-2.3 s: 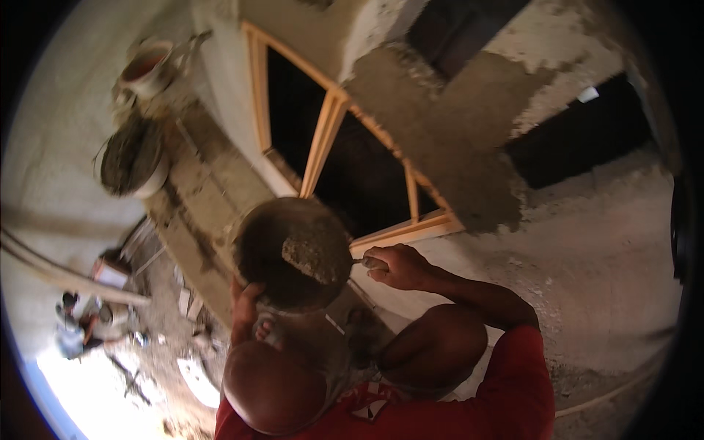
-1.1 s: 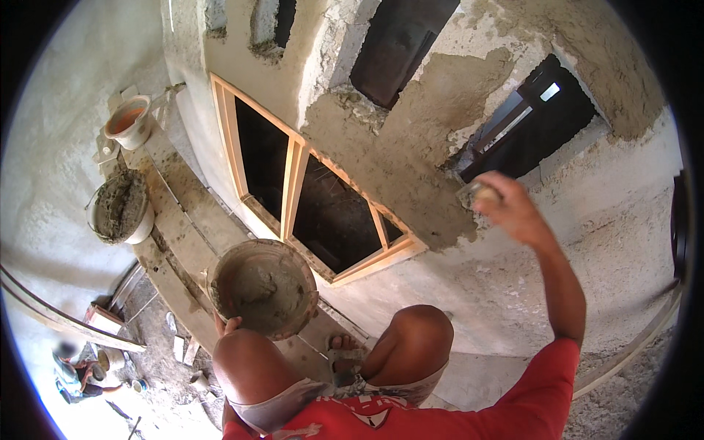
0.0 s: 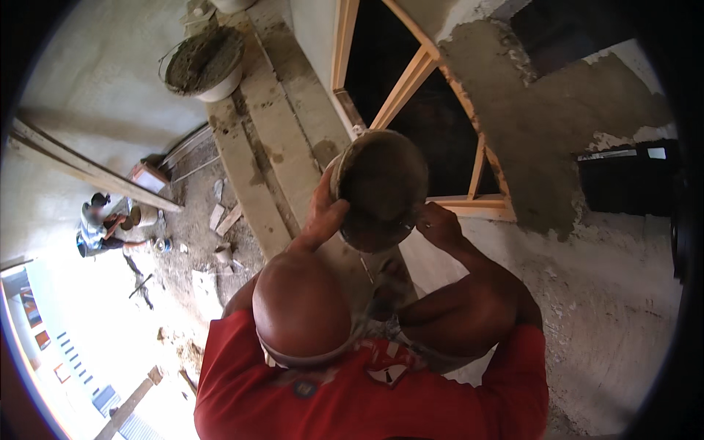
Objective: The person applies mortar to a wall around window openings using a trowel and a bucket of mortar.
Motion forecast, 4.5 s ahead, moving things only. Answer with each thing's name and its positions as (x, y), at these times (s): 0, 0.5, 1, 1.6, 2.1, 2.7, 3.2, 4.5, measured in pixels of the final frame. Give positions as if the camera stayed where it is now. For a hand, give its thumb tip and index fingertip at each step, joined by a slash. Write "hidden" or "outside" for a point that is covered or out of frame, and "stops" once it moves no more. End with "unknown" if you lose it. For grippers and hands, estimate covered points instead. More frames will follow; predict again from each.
mortar-coated round bucket: (380, 190) (344, 180) (343, 178) (342, 179) (343, 179) stops
wooden-handled steel trowel: (398, 218) (542, 198) hidden (553, 155) (602, 156) hidden hidden hidden
left hand: (340, 207)/(334, 168) (298, 190)/(297, 162) (296, 190)/(297, 162) (295, 191)/(298, 165) (295, 191)/(296, 163) (299, 191)/(302, 163) stops
right hand: (417, 225)/(414, 207) (570, 241)/(577, 215) unknown

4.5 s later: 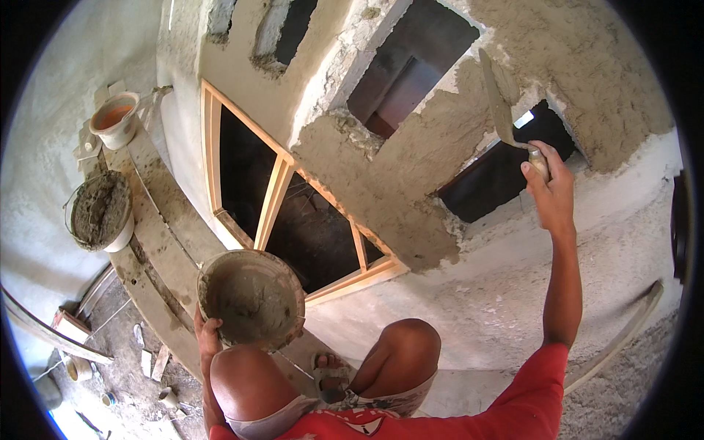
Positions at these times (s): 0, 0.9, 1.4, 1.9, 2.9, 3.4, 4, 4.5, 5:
mortar-coated round bucket: (251, 300) (255, 301) (266, 301) (277, 301) (245, 299) (248, 299) (265, 300) (276, 299) (278, 300)
wooden-handled steel trowel: (509, 123) (403, 224) (289, 280) (294, 310) (426, 184) (600, 106) (337, 291) (304, 308) (291, 316)
left hand: (216, 324)/(210, 295) (222, 320)/(210, 293) (242, 318)/(230, 287) (257, 323)/(241, 288) (211, 322)/(200, 297) (216, 321)/(206, 295) (239, 318)/(228, 290) (247, 313)/(239, 283) (250, 311)/(238, 283)
right hand: (523, 165)/(527, 147) (426, 238)/(417, 217) (323, 278)/(316, 271) (311, 320)/(302, 308) (479, 234)/(478, 193) (593, 111)/(590, 101) (375, 295)/(368, 281) (331, 309)/(325, 305) (320, 325)/(313, 309)

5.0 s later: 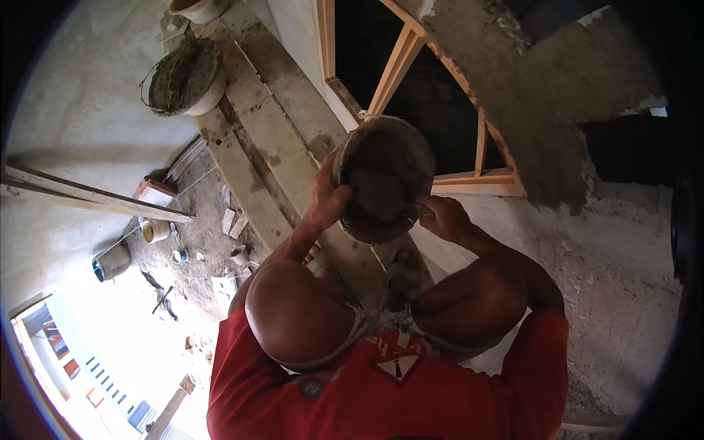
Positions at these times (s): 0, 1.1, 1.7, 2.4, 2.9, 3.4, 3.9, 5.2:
mortar-coated round bucket: (383, 179) (348, 166) stops
wooden-handled steel trowel: (391, 200) (657, 205) hidden (646, 109) hidden hidden hidden hidden
left hand: (347, 185)/(340, 150) (301, 180)/(303, 149) stops

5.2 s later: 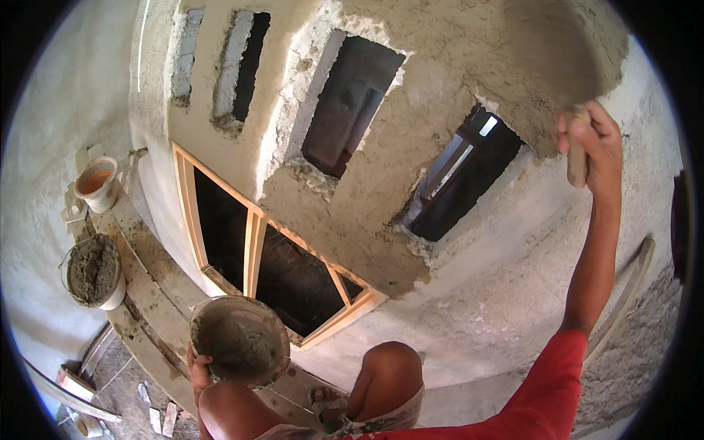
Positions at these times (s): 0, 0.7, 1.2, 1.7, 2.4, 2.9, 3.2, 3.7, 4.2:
mortar-coated round bucket: (240, 341) (238, 342) (266, 344) (268, 341) (244, 344) stops
wooden-handled steel trowel: (563, 77) (334, 244) (287, 327) (299, 352) (357, 241) (465, 119) (384, 221) (414, 168) (443, 129)
left hand: (207, 359)/(201, 336) (215, 359)/(199, 339) (248, 358)/(231, 329) (246, 359)/(230, 332) (212, 363)/(199, 343) stops
right hand: (567, 123)/(557, 100) (385, 254)/(373, 230) (311, 321)/(306, 317) (317, 356)/(308, 344) (400, 270)/(395, 242) (478, 147)/(476, 136) (417, 230)/(415, 207) (440, 184)/(440, 163) (470, 158)/(473, 133)

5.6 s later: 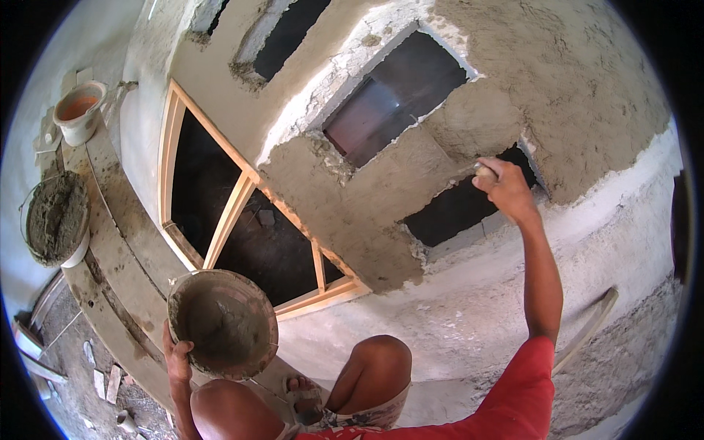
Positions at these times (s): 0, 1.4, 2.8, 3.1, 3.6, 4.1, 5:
mortar-coated round bucket: (222, 323) (221, 327) (251, 331) (244, 322) (222, 324) (224, 323) (228, 323)
wooden-handled steel trowel: (456, 159) (464, 174) (262, 330) (267, 316) (443, 140) (552, 76) (346, 210)
left hand: (187, 345)/(175, 315) (189, 350)/(173, 320) (228, 356)/(207, 318) (209, 345)/(183, 318) (187, 351)/(178, 320) (190, 349)/(182, 316) (196, 344)/(176, 317)
right hand: (477, 181)/(481, 162) (483, 208)/(479, 180) (293, 342)/(285, 323) (306, 331)/(298, 315) (495, 196)/(493, 161) (559, 83)/(553, 78) (388, 229)/(376, 206)

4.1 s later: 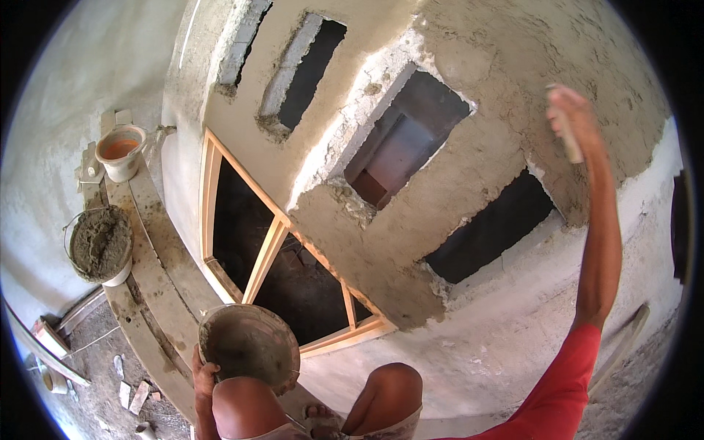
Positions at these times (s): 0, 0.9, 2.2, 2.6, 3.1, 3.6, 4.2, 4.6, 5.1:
mortar-coated round bucket: (249, 350) (253, 351) (276, 352) (277, 351) (277, 355) (255, 345) stops
wooden-handled steel trowel: (544, 88) (351, 253) (284, 356) (321, 338) (298, 365) (324, 317) (482, 57) (535, 26) (401, 96)
left hand: (215, 369)/(211, 341) (221, 366)/(205, 342) (254, 353)/(252, 323) (255, 353)/(253, 325) (255, 358)/(252, 328) (218, 353)/(208, 327) (214, 355)/(205, 329) (215, 357)/(210, 332) (213, 355)/(211, 328)
right hand: (550, 94)/(547, 89) (390, 270)/(380, 248) (308, 361)/(308, 353) (343, 343)/(344, 335) (317, 370)/(312, 357) (359, 335)/(357, 317) (518, 94)/(500, 77) (541, 43)/(539, 45) (428, 116)/(436, 103)

